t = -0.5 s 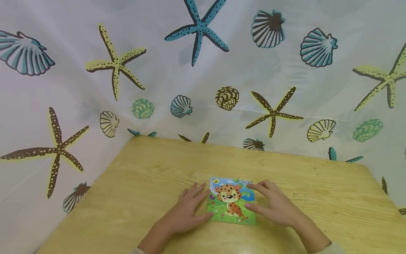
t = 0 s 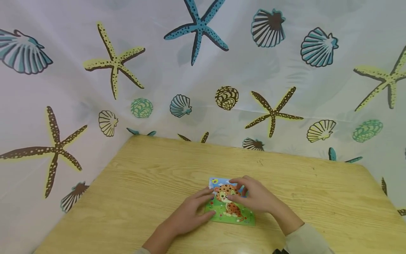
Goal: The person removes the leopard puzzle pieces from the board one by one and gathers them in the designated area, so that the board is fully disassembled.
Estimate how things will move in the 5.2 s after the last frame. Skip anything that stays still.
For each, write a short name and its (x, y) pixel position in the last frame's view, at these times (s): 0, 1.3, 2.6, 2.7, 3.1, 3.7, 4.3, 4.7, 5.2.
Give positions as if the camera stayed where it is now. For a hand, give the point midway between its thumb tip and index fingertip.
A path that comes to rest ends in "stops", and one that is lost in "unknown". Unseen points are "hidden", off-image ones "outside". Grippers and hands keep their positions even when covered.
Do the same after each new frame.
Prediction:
puzzle piece with yellow bee and leopard ear: (219, 186) (218, 186) (218, 184) (219, 183) (222, 183) (231, 183) (244, 184) (255, 186) (261, 188)
right hand: (216, 183) (206, 182) (205, 175) (205, 174) (211, 175) (220, 174) (232, 177) (242, 179) (247, 182)

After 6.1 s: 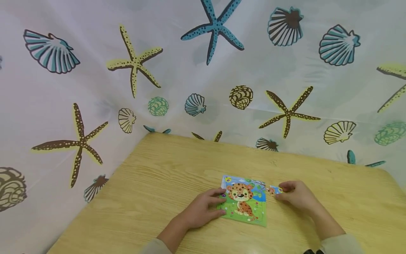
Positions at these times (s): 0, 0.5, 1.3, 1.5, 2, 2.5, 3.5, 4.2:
right hand: (259, 184) (257, 181) (233, 175) (228, 175) (224, 179) (223, 183) (232, 172) (231, 176)

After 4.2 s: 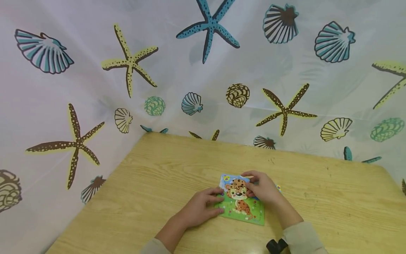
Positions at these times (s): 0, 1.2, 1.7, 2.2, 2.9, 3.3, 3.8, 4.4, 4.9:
puzzle piece with spotted leopard forehead: (242, 183) (267, 180) (283, 183) (291, 190) (294, 191) (294, 191) (300, 193) stops
right hand: (228, 174) (252, 170) (266, 175) (274, 181) (278, 185) (278, 185) (271, 173) (250, 174) (237, 176)

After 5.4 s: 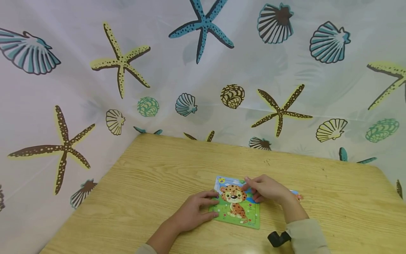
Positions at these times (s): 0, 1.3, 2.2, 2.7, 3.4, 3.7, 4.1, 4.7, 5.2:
blue puzzle piece with green leaves: (251, 191) (250, 189) (250, 189) (253, 188) (258, 189) (264, 189) (278, 190) (296, 190) (309, 191)
right hand: (229, 179) (231, 179) (230, 178) (235, 176) (246, 177) (249, 179) (260, 181) (277, 179) (289, 180)

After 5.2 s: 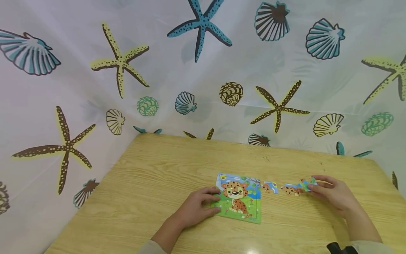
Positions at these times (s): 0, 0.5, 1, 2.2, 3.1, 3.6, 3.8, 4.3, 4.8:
blue puzzle piece with green leaves: (308, 185) (313, 188) (315, 190) (312, 194) stops
right hand: (288, 175) (294, 179) (295, 181) (282, 172) (252, 171) (235, 176) (229, 177) (216, 181) (214, 185)

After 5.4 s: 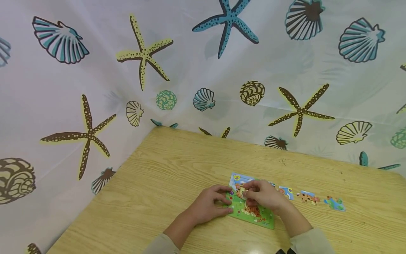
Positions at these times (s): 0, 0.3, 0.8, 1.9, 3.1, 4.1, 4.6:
puzzle piece with leopard cheek and flowers: (237, 195) (238, 194) (238, 193) (238, 191) (273, 201) (284, 207) (283, 205)
right hand: (228, 184) (228, 183) (229, 183) (229, 182) (259, 192) (269, 199) (266, 198)

